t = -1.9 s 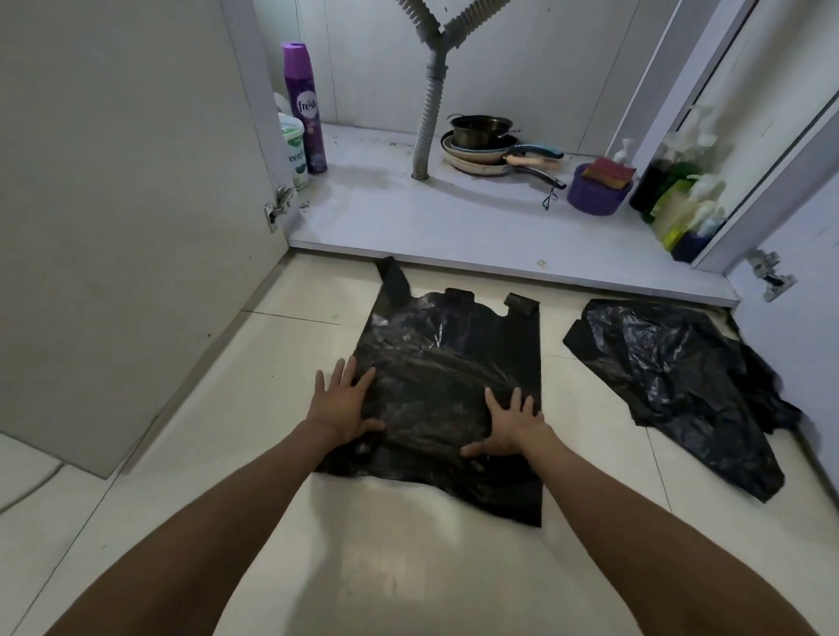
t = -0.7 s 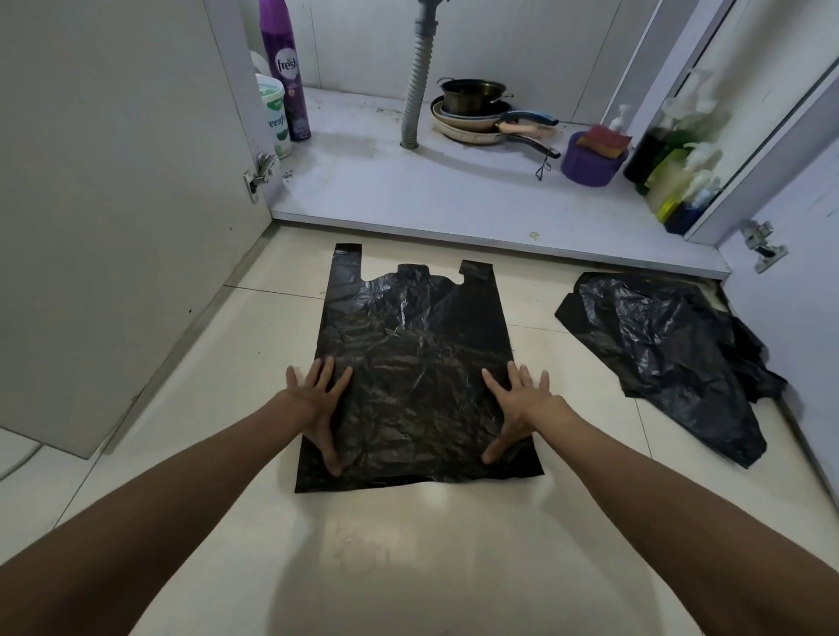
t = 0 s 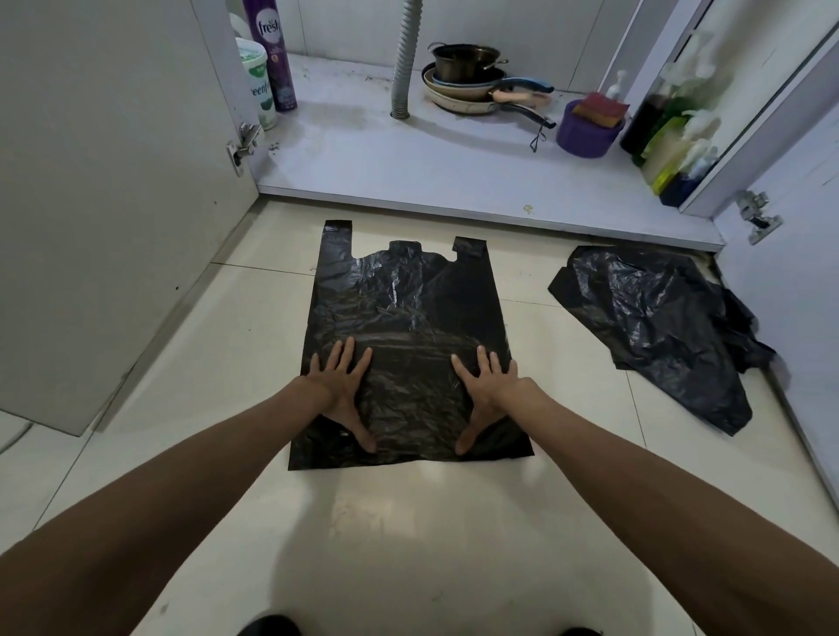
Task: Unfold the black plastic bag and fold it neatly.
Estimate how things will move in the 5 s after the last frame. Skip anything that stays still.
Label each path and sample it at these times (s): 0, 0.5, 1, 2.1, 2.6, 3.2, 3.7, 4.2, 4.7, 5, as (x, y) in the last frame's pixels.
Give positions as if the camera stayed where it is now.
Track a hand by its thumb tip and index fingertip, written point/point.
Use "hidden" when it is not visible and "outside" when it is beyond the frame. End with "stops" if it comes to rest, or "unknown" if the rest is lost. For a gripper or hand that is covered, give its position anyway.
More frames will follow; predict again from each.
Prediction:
left hand: (371, 449)/(371, 344) (361, 465)/(367, 355) (369, 370)/(361, 298) (350, 333)/(323, 301) (386, 287)/(349, 250) (392, 278)/(353, 242) (382, 282)/(353, 248) (395, 346)/(389, 307) (446, 347)/(439, 286) (565, 346)/(571, 304)
right hand: (460, 451)/(455, 351) (462, 457)/(456, 356) (452, 356)/(466, 326) (460, 323)/(482, 305) (454, 265)/(477, 250) (438, 260)/(464, 226) (451, 284)/(468, 254) (419, 346)/(423, 309) (563, 329)/(586, 303) (633, 360)/(651, 348)

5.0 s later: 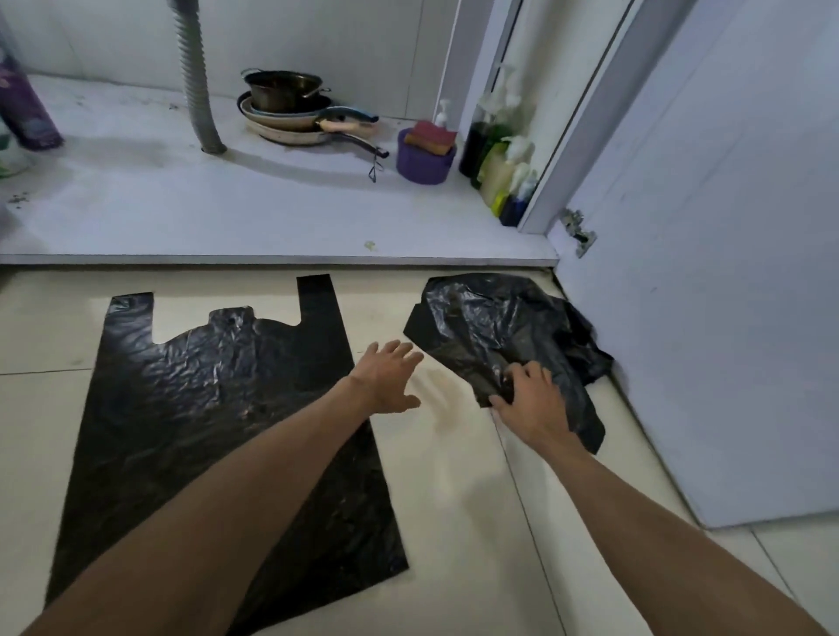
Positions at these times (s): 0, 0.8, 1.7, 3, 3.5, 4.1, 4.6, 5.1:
black plastic bag: (509, 341) (523, 343) (496, 286) (216, 198) (139, 98) (248, 336) (235, 407) (232, 457)
left hand: (421, 398)/(423, 348) (548, 311)/(543, 313) (477, 118)/(461, 134) outside outside (92, 430)/(105, 411) (95, 553)/(107, 498) outside
right hand: (494, 397)/(508, 380) (554, 350)/(582, 327) (549, 218)/(537, 212) (324, 114)/(307, 113) (278, 30)/(275, 44) (352, 406)/(341, 405) (351, 455)/(342, 437) (387, 521)/(374, 519)

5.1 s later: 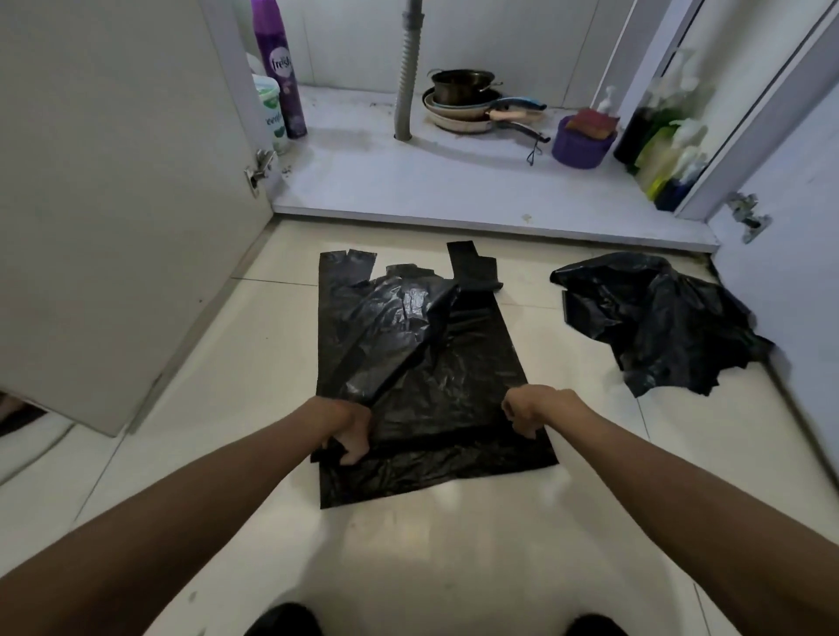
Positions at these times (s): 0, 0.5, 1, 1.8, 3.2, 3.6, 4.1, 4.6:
black plastic bag: (417, 361) (424, 380) (416, 370) stops
left hand: (342, 468)/(344, 452) (409, 466)/(370, 464) (407, 432)/(388, 405) (395, 349)/(362, 331) (410, 314)/(355, 293) (385, 310)/(348, 290) (416, 349)/(401, 319) (404, 393)/(388, 329)
right hand: (531, 429)/(520, 426) (536, 451)/(531, 446) (430, 420)/(441, 383) (448, 344)/(466, 315) (440, 252)/(461, 240) (441, 306)/(454, 281) (436, 342)/(449, 311) (496, 356)/(507, 334)

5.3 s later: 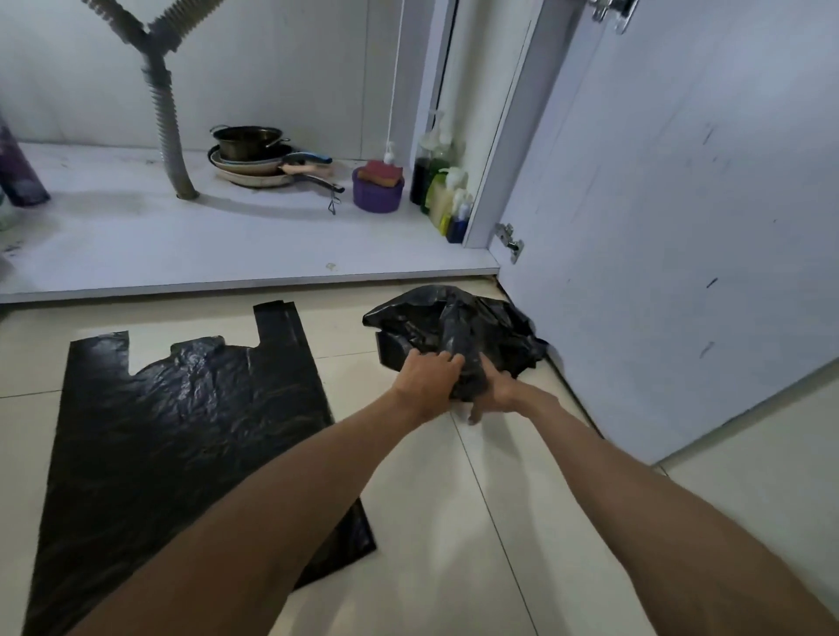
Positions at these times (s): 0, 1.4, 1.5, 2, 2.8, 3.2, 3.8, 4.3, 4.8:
black plastic bag: (455, 338) (265, 261) (243, 264) (167, 313) (152, 240) (183, 339) (200, 414) (202, 431) (200, 450)
left hand: (455, 388)/(458, 362) (171, 227)/(170, 221) (131, 222)/(144, 222) (54, 283)/(54, 243) (52, 264)/(72, 235) (103, 423)/(108, 408) (89, 557)/(89, 540) unknown
right hand: (457, 419)/(476, 352) (267, 168)/(259, 164) (239, 179)/(251, 182) (218, 251)/(229, 235) (258, 262)/(245, 261) (298, 383)/(279, 378) (318, 473)/(321, 455) (318, 498)/(327, 470) (294, 517)/(323, 481)

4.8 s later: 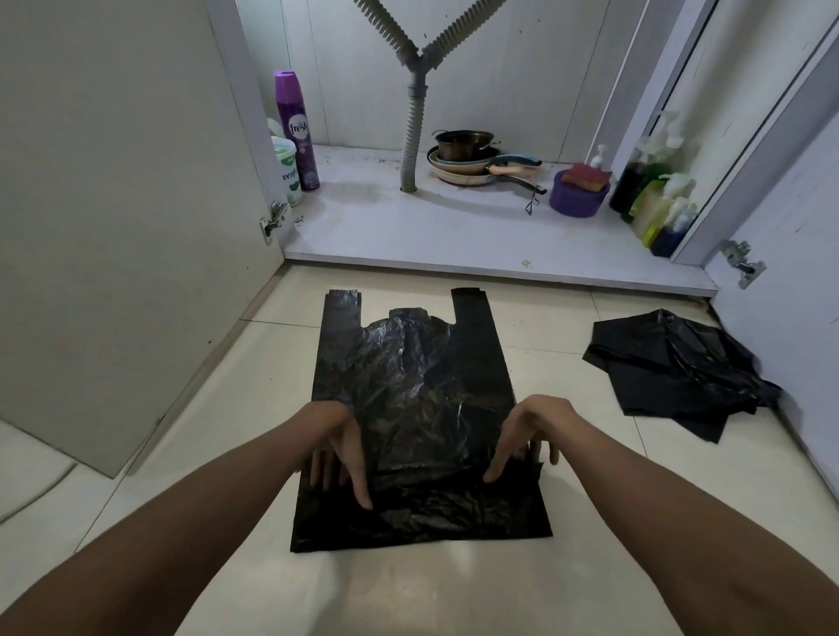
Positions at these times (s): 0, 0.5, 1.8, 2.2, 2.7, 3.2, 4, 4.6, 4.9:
black plastic bag: (691, 362) (691, 362) (691, 362) (691, 362) (691, 362) (674, 352) (693, 381) (720, 352) (663, 327)
small black plastic bag: (659, 396) (659, 396) (659, 396) (659, 396) (659, 396) (659, 396) (663, 413) (667, 429) (666, 428)
right hand: (489, 479)/(504, 459) (428, 438)/(438, 416) (454, 368)/(467, 344) (429, 347)/(444, 321) (457, 342)/(478, 325) (646, 400)/(659, 368) (664, 432)/(658, 422) (739, 254)/(731, 255) (686, 281)/(687, 274)

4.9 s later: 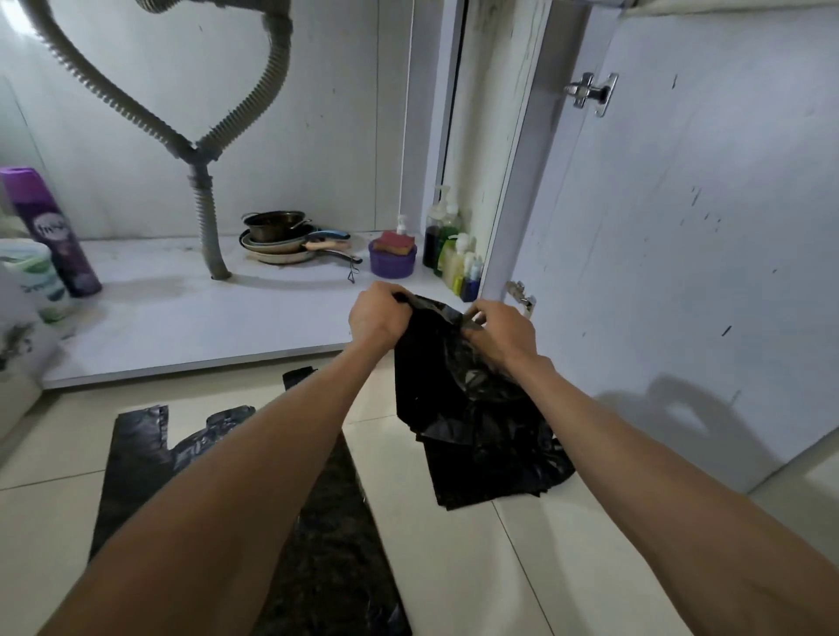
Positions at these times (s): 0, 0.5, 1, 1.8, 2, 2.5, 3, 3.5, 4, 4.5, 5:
black plastic bag: (459, 374) (321, 346) (234, 348) (177, 330) (172, 284) (178, 274) (225, 430) (226, 497) (223, 541) (231, 549) (236, 552)
small black plastic bag: (488, 466) (413, 453) (378, 431) stops
left hand: (398, 304)/(412, 301) (269, 288)/(263, 303) (139, 289)/(84, 243) (73, 265)/(77, 247) (51, 205)/(78, 177) (78, 279)/(96, 258) (143, 547)/(150, 521) outside outside outside/(169, 626) (211, 612)/(202, 557)
right hand: (465, 329)/(465, 322) (284, 384)/(341, 319) (303, 269)/(279, 258) (267, 265)/(259, 256) (270, 230)/(262, 232) (276, 288)/(263, 289) (315, 476)/(302, 474) (354, 559)/(341, 552) (373, 601)/(367, 579) (335, 598)/(344, 596) (294, 566)/(309, 547)

